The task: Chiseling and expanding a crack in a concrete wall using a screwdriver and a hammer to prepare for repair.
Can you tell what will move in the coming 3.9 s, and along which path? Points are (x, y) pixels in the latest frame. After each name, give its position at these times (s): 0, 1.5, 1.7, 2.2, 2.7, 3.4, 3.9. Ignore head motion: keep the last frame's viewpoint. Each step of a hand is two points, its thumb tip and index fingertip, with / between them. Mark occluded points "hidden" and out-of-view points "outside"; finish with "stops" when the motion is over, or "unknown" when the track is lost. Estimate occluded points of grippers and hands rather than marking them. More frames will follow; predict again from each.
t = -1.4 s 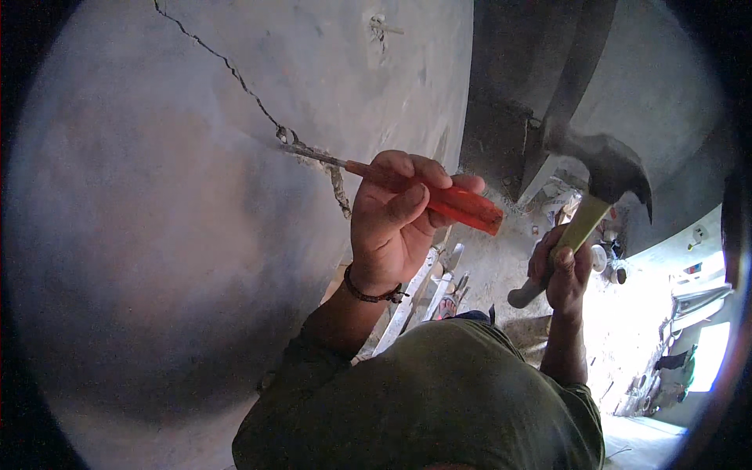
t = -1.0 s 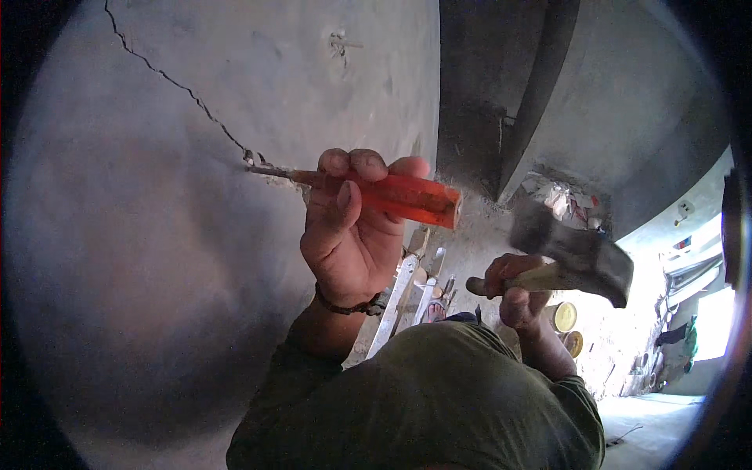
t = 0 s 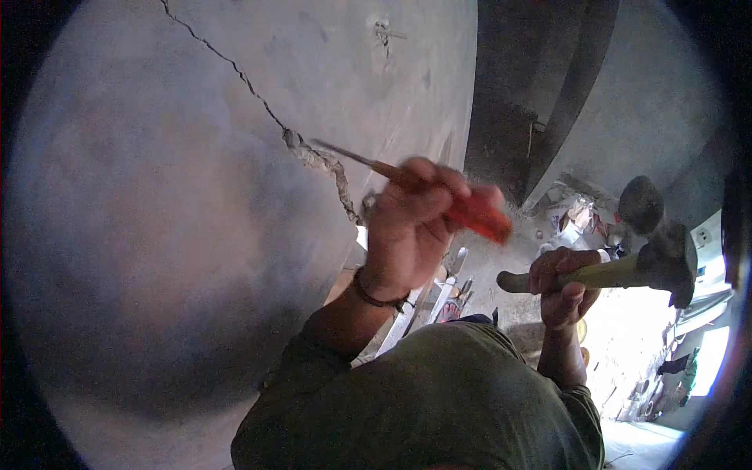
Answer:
red-handled screwdriver: (416, 188) (415, 164) (398, 161) (380, 173) (344, 213) (370, 208) (382, 193)
claw hammer with yellow-green handle: (620, 270) (623, 307) (548, 260) (537, 252) (513, 204) (442, 194) (485, 187)
left hand: (429, 183)/(427, 170) (416, 160)/(404, 142) (393, 156)/(386, 138) (401, 176)/(389, 158) (364, 224)/(357, 203) (377, 193)/(385, 194) (390, 168)/(389, 166)
right hand: (579, 292)/(561, 259) (561, 312)/(547, 281) (513, 283)/(512, 273) (506, 280)/(507, 262) (500, 231)/(488, 238) (423, 253)/(437, 230) (439, 249)/(445, 212)

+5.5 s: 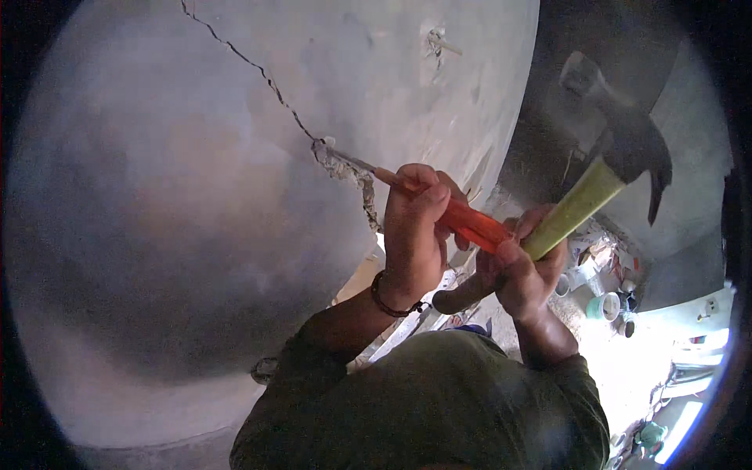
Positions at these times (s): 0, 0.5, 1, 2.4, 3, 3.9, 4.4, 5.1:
red-handled screwdriver: (423, 197) (419, 171) (374, 74) (385, 127) (455, 232) (340, 289) (354, 284) (356, 284)
claw hammer with yellow-green handle: (591, 194) (641, 182) outside (643, 124) (634, 298) (413, 160) (404, 144) (432, 172)
left hand: (433, 179)/(438, 184) (395, 144)/(431, 148) (351, 58)/(411, 62) (365, 102)/(417, 106) (472, 226)/(485, 235) (363, 278)/(359, 272) (379, 279)/(376, 278) (384, 277)/(381, 275)
right hand: (506, 242)/(521, 226) (510, 206)/(534, 186) outside (476, 112)/(489, 94) (561, 286)/(581, 252) (396, 176)/(407, 157) (403, 170)/(415, 153) (390, 189)/(405, 176)

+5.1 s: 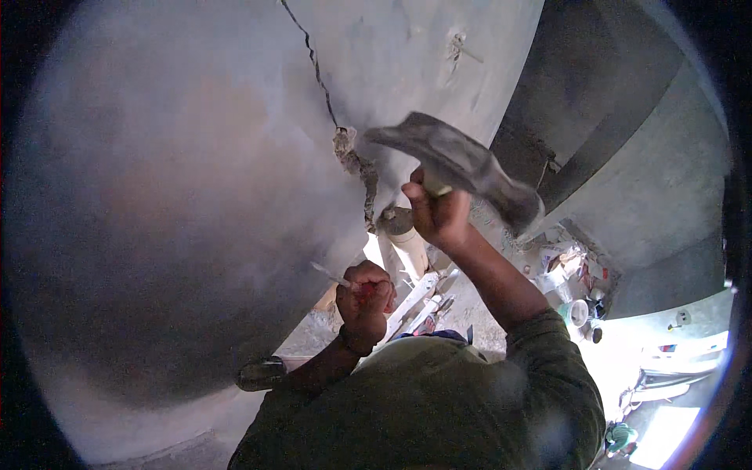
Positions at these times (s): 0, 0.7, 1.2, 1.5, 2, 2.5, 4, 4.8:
red-handled screwdriver: (354, 287) (367, 250) (356, 279) (361, 276) (361, 273) (364, 282) (444, 205) (454, 187)
claw hammer with yellow-green handle: (441, 176) (487, 154) (451, 183) (407, 159) (452, 176) (427, 197) (512, 235) (565, 215)
left hand: (384, 281)/(380, 278) (391, 247)/(396, 248) (356, 276)/(379, 270) (360, 274)/(383, 274) (362, 271)/(384, 270) (369, 276)/(384, 277) (457, 210)/(456, 188) (479, 192)/(475, 168)
right hand: (396, 190)/(411, 177) (449, 177)/(473, 163) (400, 185)/(406, 183) (398, 183)/(416, 162) (413, 193)/(432, 182) (420, 215)/(434, 203) (501, 246)/(493, 238) (523, 236)/(532, 217)

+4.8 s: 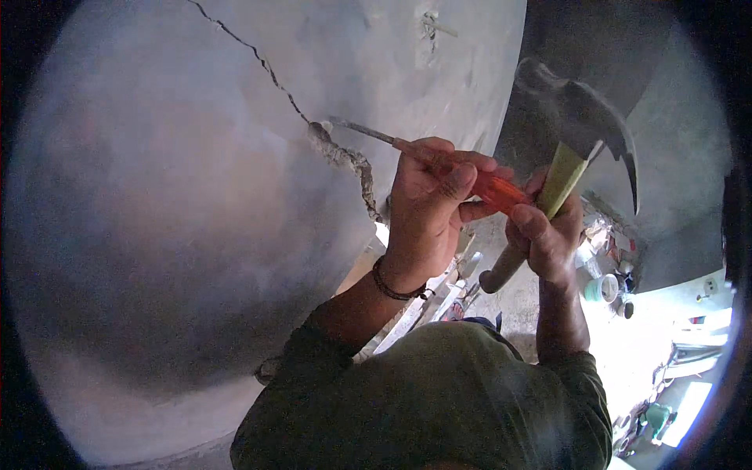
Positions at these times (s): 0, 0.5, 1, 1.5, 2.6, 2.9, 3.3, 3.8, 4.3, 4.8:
red-handled screwdriver: (437, 163) (437, 168) (441, 168) (453, 160) (427, 186) (430, 188) (438, 182) (451, 183) (440, 187) (447, 189)
claw hammer with yellow-green handle: (563, 179) (636, 238) (616, 252) (600, 262) (566, 239) (592, 256) (566, 315) (569, 321) (602, 318) (616, 336)
left hand: (461, 164)/(455, 141) (453, 169)/(450, 142) (450, 170)/(445, 139) (436, 152)/(444, 127) (434, 184)/(449, 162) (433, 184)/(443, 160) (404, 168)/(428, 151) (438, 176)/(453, 158) (428, 176)/(437, 156) (418, 172)/(444, 163)
right hand: (518, 206)/(529, 186) (617, 238)/(611, 189) (605, 257)/(594, 225) (594, 276)/(579, 241) (540, 259)/(539, 252) (563, 269)/(554, 265) (535, 311)/(527, 304) (506, 306)/(515, 289) (565, 320)/(554, 298) (577, 333)/(571, 305)

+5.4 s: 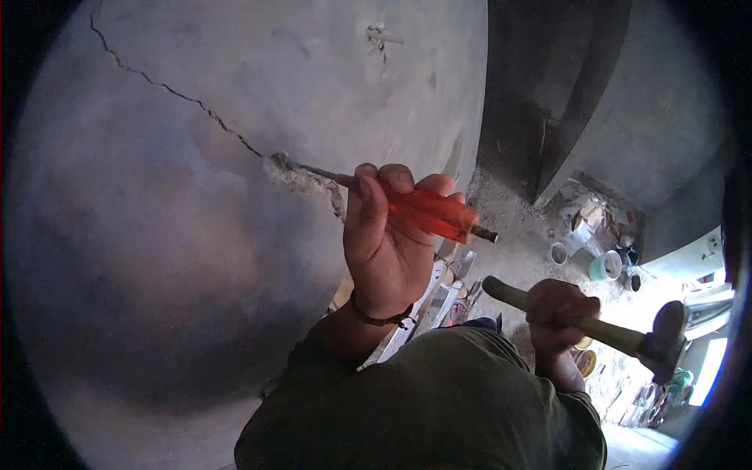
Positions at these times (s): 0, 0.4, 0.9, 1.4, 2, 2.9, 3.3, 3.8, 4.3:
red-handled screwdriver: (390, 199) (387, 207) (390, 192) (462, 118) (444, 118) (399, 197) (380, 204) (379, 185) (362, 184)
claw hammer with yellow-green handle: (611, 335) (513, 292) (571, 270) (540, 308) (531, 271) (564, 234) (573, 238) (624, 331) (657, 342)
left hand: (355, 186)/(381, 171) (356, 195)/(382, 182) (359, 162)/(391, 156) (443, 74)/(466, 82) (425, 86)/(445, 98) (414, 204)/(422, 170) (388, 206)/(390, 167) (341, 180)/(353, 146) (339, 175)/(349, 152)
right hand: (576, 337)/(550, 318) (498, 309)/(494, 300) (518, 286)/(514, 260) (511, 273)/(526, 266) (505, 256)/(518, 250) (528, 253)/(518, 225) (541, 251)/(530, 229) (575, 348)/(571, 295) (623, 354)/(615, 299)

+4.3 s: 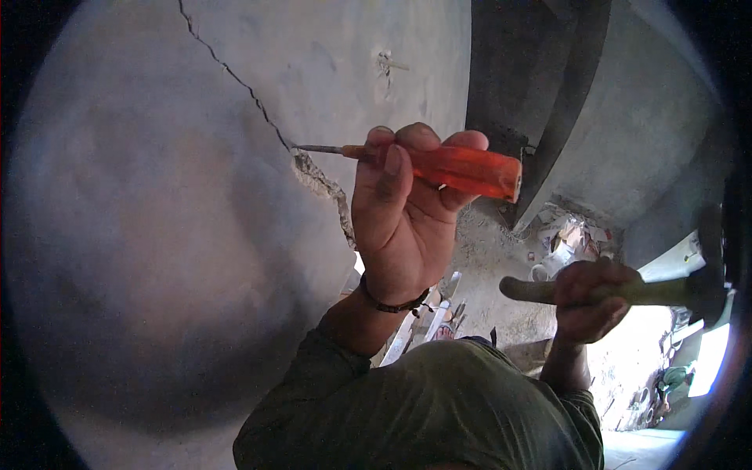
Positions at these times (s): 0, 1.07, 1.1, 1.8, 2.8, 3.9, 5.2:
red-handled screwdriver: (409, 161) (404, 202) (404, 203) (403, 195) (402, 197) (407, 192) (404, 184)
claw hammer with yellow-green handle: (646, 293) (588, 259) (587, 260) (631, 364) (613, 287) (578, 280) (553, 275)
left hand: (389, 154)/(404, 134) (411, 204)/(409, 175) (409, 202)/(407, 172) (358, 184)/(398, 161) (396, 183)/(417, 171) (375, 172)/(410, 166) (367, 174)/(397, 152)
right hand: (619, 307)/(602, 267) (574, 286)/(552, 277) (573, 287)/(551, 277) (589, 376)/(589, 326) (581, 304)/(573, 272) (549, 303)/(538, 280) (523, 299)/(515, 285)

